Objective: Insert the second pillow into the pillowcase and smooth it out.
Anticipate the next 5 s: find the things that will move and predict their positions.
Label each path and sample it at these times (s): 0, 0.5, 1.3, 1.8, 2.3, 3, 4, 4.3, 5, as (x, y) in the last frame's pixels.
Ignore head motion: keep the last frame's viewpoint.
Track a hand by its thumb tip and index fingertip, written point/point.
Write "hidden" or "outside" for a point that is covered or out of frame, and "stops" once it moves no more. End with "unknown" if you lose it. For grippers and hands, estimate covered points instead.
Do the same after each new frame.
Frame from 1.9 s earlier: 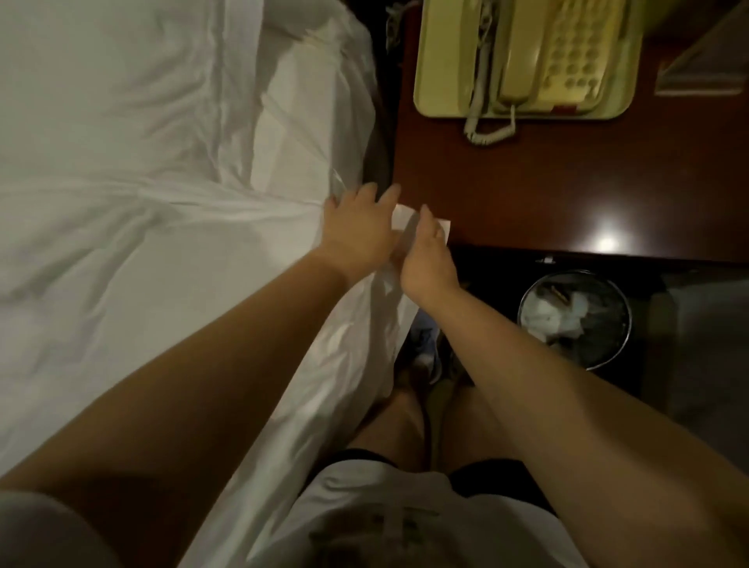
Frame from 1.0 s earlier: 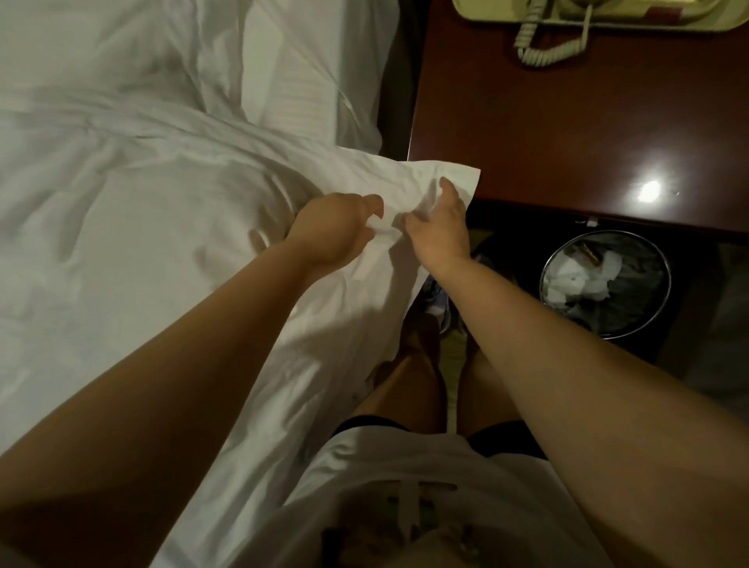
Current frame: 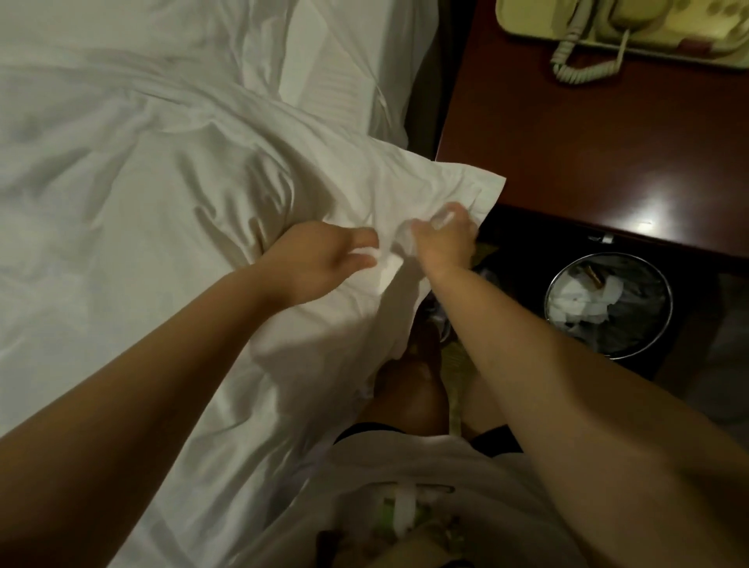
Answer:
white duvet: (164, 275) (194, 223) (202, 204) (213, 206) (238, 203) (231, 209) (218, 221) (216, 218) (225, 201)
left hand: (381, 253)/(374, 253) (456, 180)/(451, 172) (427, 219)/(424, 217) (430, 219)/(435, 219) (471, 196)/(476, 197) (451, 225)/(452, 218) (455, 232)/(450, 222) (452, 224)/(449, 220) (462, 203)/(456, 199)
right hand: (409, 220)/(441, 209) (457, 200)/(448, 196) (430, 213)/(441, 211) (454, 215)/(450, 211) (469, 216)/(464, 206) (446, 223)/(451, 210) (444, 233)/(443, 222) (448, 234)/(441, 224) (462, 226)/(445, 232)

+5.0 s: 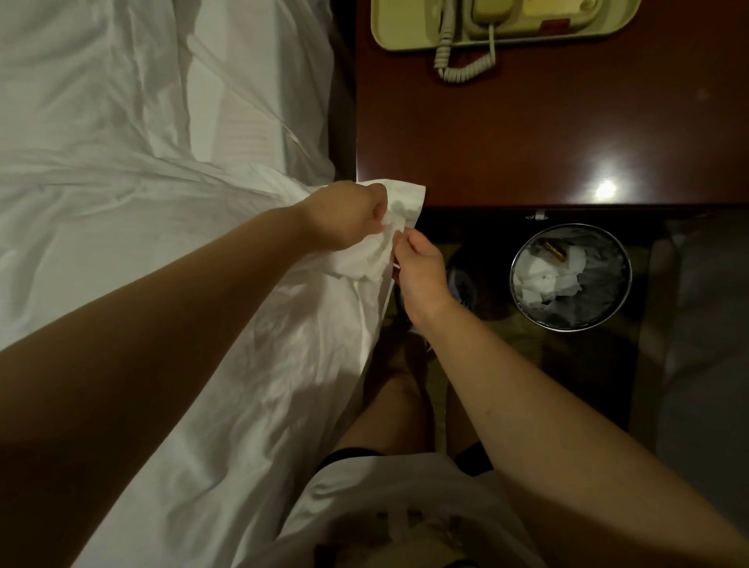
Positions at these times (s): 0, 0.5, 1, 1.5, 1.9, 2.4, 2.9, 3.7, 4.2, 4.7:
white duvet: (140, 269) (144, 280) (143, 288) (143, 282) (146, 268) (157, 261) (165, 258) outside outside hidden
left hand: (382, 215)/(377, 213) (389, 208)/(380, 212) (385, 212)/(381, 211) (383, 207)/(381, 215) (386, 207)/(385, 215) (384, 199)/(381, 201) (395, 172)/(397, 178) (289, 299)/(288, 305) (68, 486)/outside unknown
right hand: (392, 236)/(378, 246) (394, 235)/(382, 244) (389, 242)/(381, 236) (389, 234)/(380, 224) (393, 237)/(385, 225) (417, 217)/(409, 218) (395, 205)/(388, 205) (254, 333)/(247, 327) outside unknown

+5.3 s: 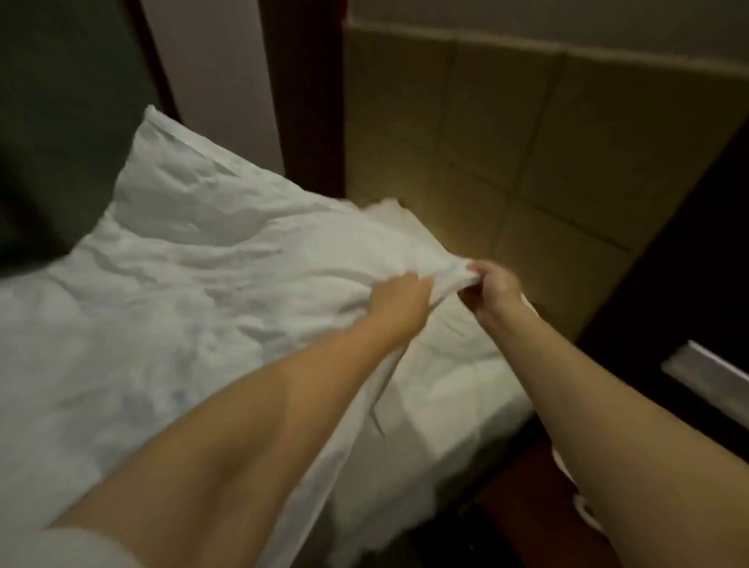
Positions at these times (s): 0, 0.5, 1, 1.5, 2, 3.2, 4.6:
white duvet: (164, 340) (272, 370) (293, 350) (288, 347) (264, 344) (254, 426) (269, 420)
left hand: (426, 298)/(425, 287) (472, 397)/(455, 382) (448, 365)/(442, 355) (437, 409)/(420, 387) (401, 397)/(391, 394) (384, 448)/(381, 435) (411, 444)/(396, 425)
right hand: (461, 276)/(458, 272) (490, 365)/(500, 376) (503, 312)/(510, 329) (503, 326)/(505, 341) (497, 327)/(492, 338) (485, 335)/(483, 342) (494, 331)/(493, 339)

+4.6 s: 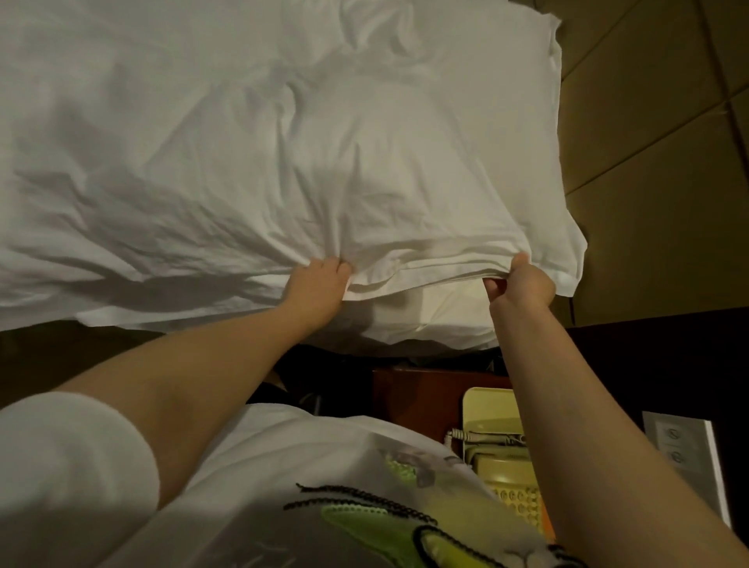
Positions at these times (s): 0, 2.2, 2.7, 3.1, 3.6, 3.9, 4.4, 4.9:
white duvet: (199, 158) (217, 148) (211, 146) (199, 156) (211, 175) (164, 153) (63, 114) outside
left hand: (341, 290)/(341, 265) (362, 300)/(360, 264) (337, 267)/(332, 252) (333, 317)/(323, 312) (323, 310)/(325, 305) (288, 327)/(284, 309) (47, 341)/(56, 323) outside

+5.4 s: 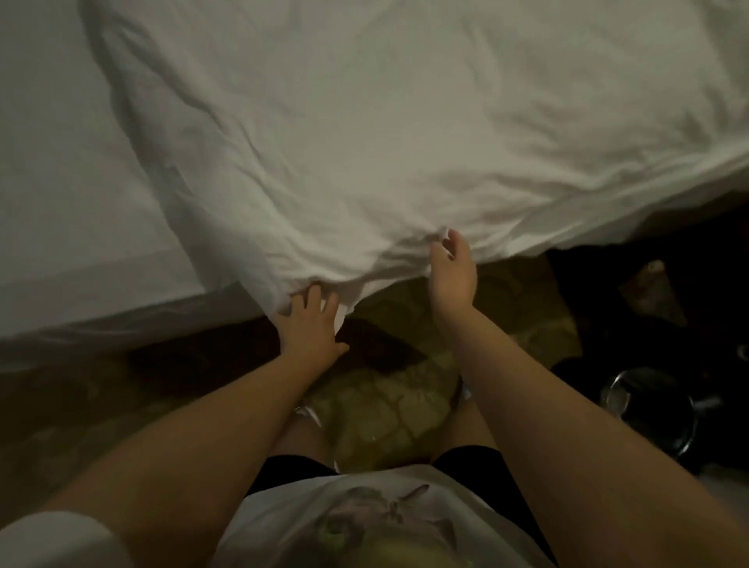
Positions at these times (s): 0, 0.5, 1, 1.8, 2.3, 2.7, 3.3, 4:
white duvet: (433, 111) (360, 201) (334, 217) (336, 194) (332, 186) (339, 176) (345, 182) (353, 184)
left hand: (350, 340)/(332, 287) (281, 325)/(295, 299) (262, 339)/(278, 323) (223, 348)/(230, 338) (206, 318)/(214, 315) (217, 353)/(195, 324) (212, 339)/(225, 343) (195, 347)/(199, 359)
right hand: (437, 242)/(451, 228) (322, 347)/(343, 330) (307, 332)/(328, 325) (256, 348)/(243, 355) (229, 331)/(216, 358) (219, 330)/(207, 355) (251, 371)/(259, 335) (301, 340)/(326, 329)

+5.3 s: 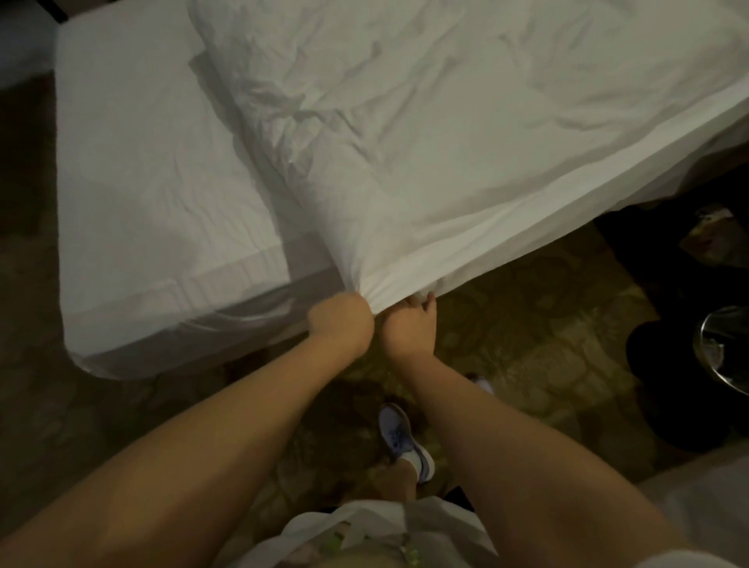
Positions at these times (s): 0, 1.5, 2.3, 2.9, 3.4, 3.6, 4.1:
white duvet: (480, 105) (489, 103) (489, 103) (489, 103) outside outside outside
left hand: (351, 311)/(350, 318) (193, 161)/(201, 164) outside outside outside outside outside
right hand: (383, 312)/(380, 299) (238, 138)/(234, 111) outside outside outside outside outside

